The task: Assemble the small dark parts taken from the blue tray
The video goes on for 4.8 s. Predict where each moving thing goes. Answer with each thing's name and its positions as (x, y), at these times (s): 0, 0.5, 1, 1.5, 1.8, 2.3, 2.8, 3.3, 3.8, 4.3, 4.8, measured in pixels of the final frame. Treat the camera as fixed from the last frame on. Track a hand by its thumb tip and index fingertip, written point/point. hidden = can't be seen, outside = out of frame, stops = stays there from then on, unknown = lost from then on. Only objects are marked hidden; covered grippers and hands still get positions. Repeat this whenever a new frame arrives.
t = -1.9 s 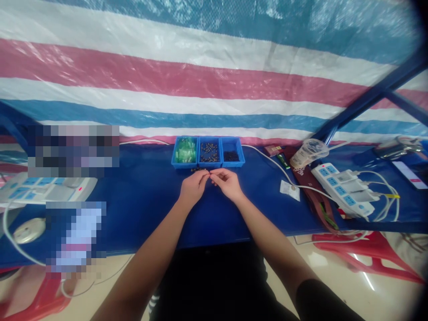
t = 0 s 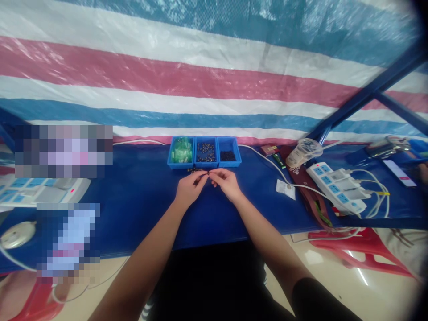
small dark part assembly: (209, 174) (200, 170) (190, 169) (192, 168) (192, 168) (206, 172) stops
left hand: (206, 177)/(206, 173) (198, 173)/(199, 169) (190, 170)/(190, 167) (192, 169)/(193, 166) (193, 169)/(194, 167) (205, 176)/(206, 172) stops
right hand: (210, 175)/(210, 173) (212, 173)/(208, 169) (203, 178)/(203, 168) (195, 187)/(195, 178) (200, 184)/(197, 183) (210, 174)/(208, 170) stops

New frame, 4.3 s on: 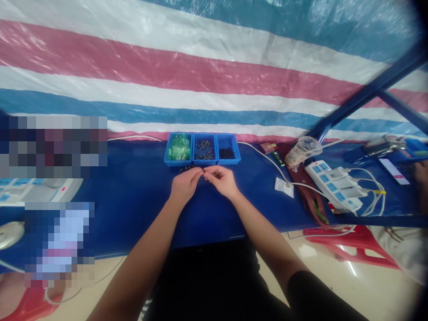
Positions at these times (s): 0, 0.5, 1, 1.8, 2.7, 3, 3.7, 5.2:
small dark part assembly: (203, 171) (204, 170) (204, 170) (204, 171) (204, 170) (204, 171) (204, 171) (185, 166)
left hand: (201, 174)/(203, 171) (201, 175)/(203, 171) (201, 175)/(203, 171) (201, 174)/(203, 171) (202, 175)/(203, 171) (201, 174)/(202, 171) (202, 175)/(203, 172) (185, 166)/(186, 165)
right hand: (205, 175)/(205, 170) (206, 174)/(205, 170) (206, 175)/(205, 170) (206, 175)/(205, 170) (207, 174)/(205, 169) (206, 175)/(205, 170) (205, 176)/(205, 170) (199, 180)/(195, 171)

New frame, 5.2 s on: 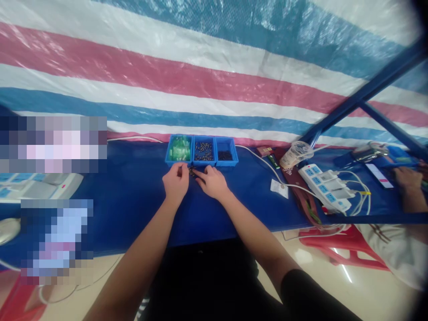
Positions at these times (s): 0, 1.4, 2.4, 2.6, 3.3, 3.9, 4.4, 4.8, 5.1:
small dark part assembly: (185, 166) (204, 174) (205, 173) (204, 173) (202, 171) stops
left hand: (185, 166)/(186, 165) (204, 178)/(205, 174) (202, 177)/(202, 173) (203, 177)/(203, 174) (200, 175)/(201, 173) stops
right hand: (198, 180)/(194, 171) (206, 175)/(204, 174) (208, 174)/(205, 173) (208, 173)/(205, 171) (205, 176)/(204, 171) stops

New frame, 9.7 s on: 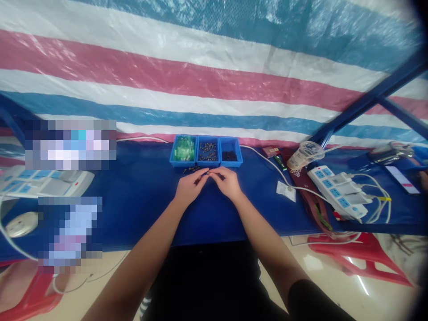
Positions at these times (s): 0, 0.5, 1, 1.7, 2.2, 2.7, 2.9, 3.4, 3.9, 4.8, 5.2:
small dark part assembly: (208, 172) (207, 172) (209, 174) (208, 172) (208, 172) (209, 172) (207, 173) (209, 174) (201, 169) (189, 166) (207, 172)
left hand: (206, 177)/(207, 170) (205, 177)/(205, 171) (207, 179)/(207, 172) (206, 178)/(206, 172) (205, 177)/(205, 173) (206, 177)/(206, 172) (205, 177)/(205, 172) (206, 178)/(206, 173) (198, 172)/(200, 169) (186, 167)/(189, 165) (203, 175)/(205, 172)
right hand: (211, 174)/(208, 173) (211, 174)/(209, 173) (209, 176)/(208, 175) (210, 176)/(209, 175) (212, 174)/(210, 173) (212, 174)/(210, 172) (211, 174)/(210, 172) (212, 174)/(211, 173) (212, 170)/(209, 167) (202, 183)/(198, 181) (210, 175)/(209, 171)

